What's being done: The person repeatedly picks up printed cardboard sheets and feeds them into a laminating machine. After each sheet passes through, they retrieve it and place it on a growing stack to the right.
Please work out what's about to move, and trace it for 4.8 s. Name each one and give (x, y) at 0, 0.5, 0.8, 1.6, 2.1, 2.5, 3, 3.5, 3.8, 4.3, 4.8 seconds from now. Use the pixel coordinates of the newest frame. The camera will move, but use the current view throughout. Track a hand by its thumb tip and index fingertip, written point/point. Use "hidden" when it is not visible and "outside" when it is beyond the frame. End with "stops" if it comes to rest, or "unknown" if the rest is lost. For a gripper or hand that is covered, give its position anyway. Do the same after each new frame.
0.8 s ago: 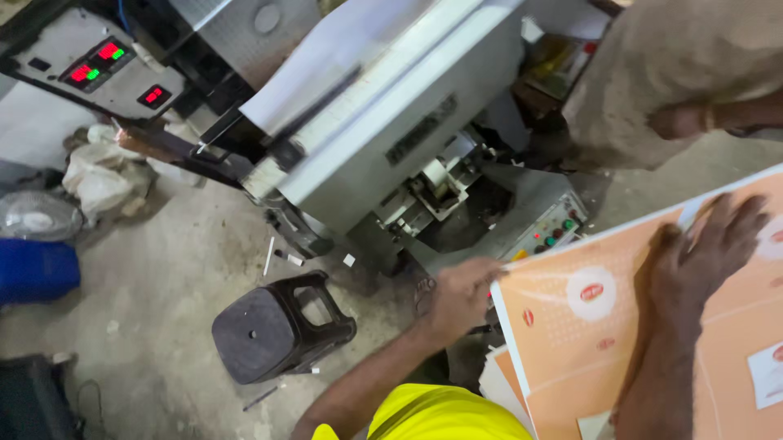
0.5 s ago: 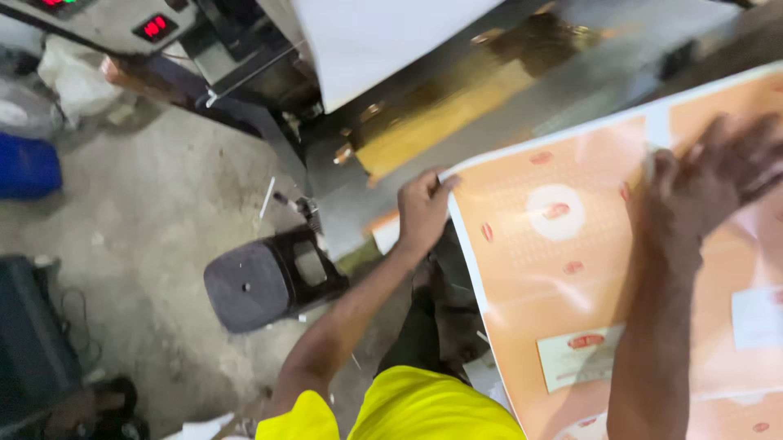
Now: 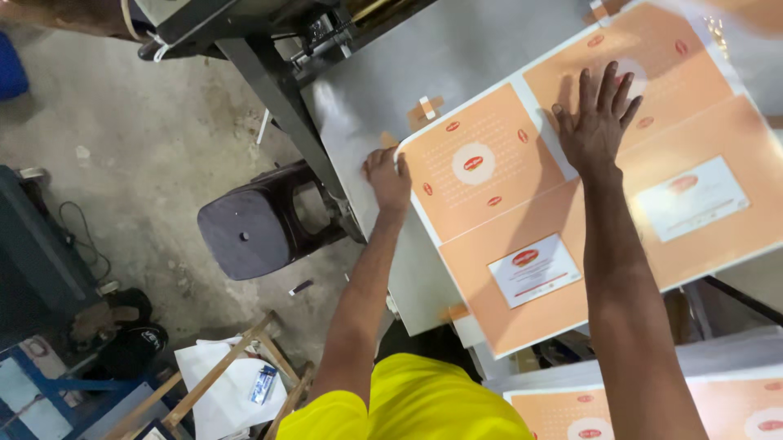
orange printed cardboard sheet: (585, 177) (569, 130) (479, 75) (479, 75) (479, 75) (479, 75) hidden hidden hidden hidden hidden
orange printed cardboard sheet: (697, 413) (697, 413) (697, 413) outside outside (636, 234) (562, 171) (519, 102) stops
orange printed cardboard sheet: hidden hidden hidden hidden hidden (674, 411) (674, 411) (674, 411) (674, 411) outside outside
left hand: (406, 151)/(401, 142) (358, 105)/(358, 92) (517, 338)/(525, 325) outside (569, 335)/(575, 315) (448, 164)/(444, 158) (380, 128)/(370, 118) (508, 309)/(513, 297) (530, 409)/(549, 383) (530, 429)/(536, 429) (593, 373)/(597, 365)
right hand: (544, 93)/(583, 45) (667, 317)/(682, 316) (587, 418)/(588, 412) (640, 436)/(662, 436) outside (602, 139)/(649, 99) (549, 166)/(587, 121) (597, 416)/(598, 411) (612, 404)/(613, 402) (630, 431)/(633, 424) outside

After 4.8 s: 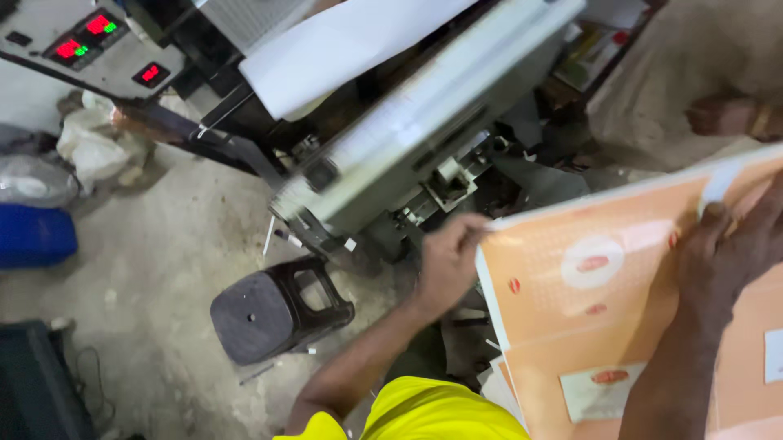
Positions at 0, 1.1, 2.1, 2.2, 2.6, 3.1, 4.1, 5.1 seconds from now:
orange printed cardboard sheet: (679, 330) (456, 150) (396, 94) (387, 86) (345, 47) (345, 47) hidden hidden
orange printed cardboard sheet: hidden (593, 281) outside outside (743, 439) (517, 177) (410, 68) (410, 68)
orange printed cardboard sheet: hidden hidden hidden hidden hidden (609, 296) (609, 296) outside
left hand: (483, 231)/(485, 227) (328, 160)/(325, 155) (520, 389)/(521, 379) (527, 394)/(531, 387) (526, 313)/(534, 302) (398, 184)/(395, 183) (366, 178)/(366, 172) (521, 384)/(526, 380)
right hand: (703, 208)/(772, 176) (537, 203)/(547, 181) (599, 374)/(602, 370) (608, 377)/(612, 371) (711, 289)/(780, 275) (502, 134)/(523, 105) (588, 362)/(584, 351) (614, 364)/(634, 358)

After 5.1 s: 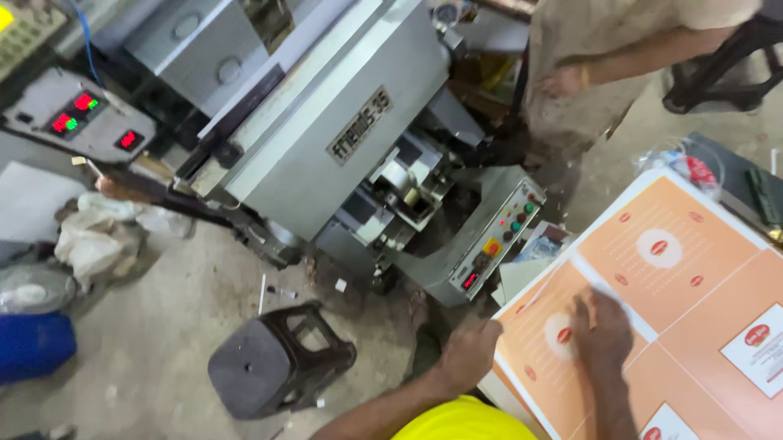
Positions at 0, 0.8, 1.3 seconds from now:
orange printed cardboard sheet: (655, 340) (423, 151) (371, 148)
left hand: (493, 336)/(496, 331) (354, 203)/(351, 202) (317, 213)/(313, 211)
right hand: (576, 300)/(592, 289) (415, 141)/(426, 117) (383, 160)/(385, 130)

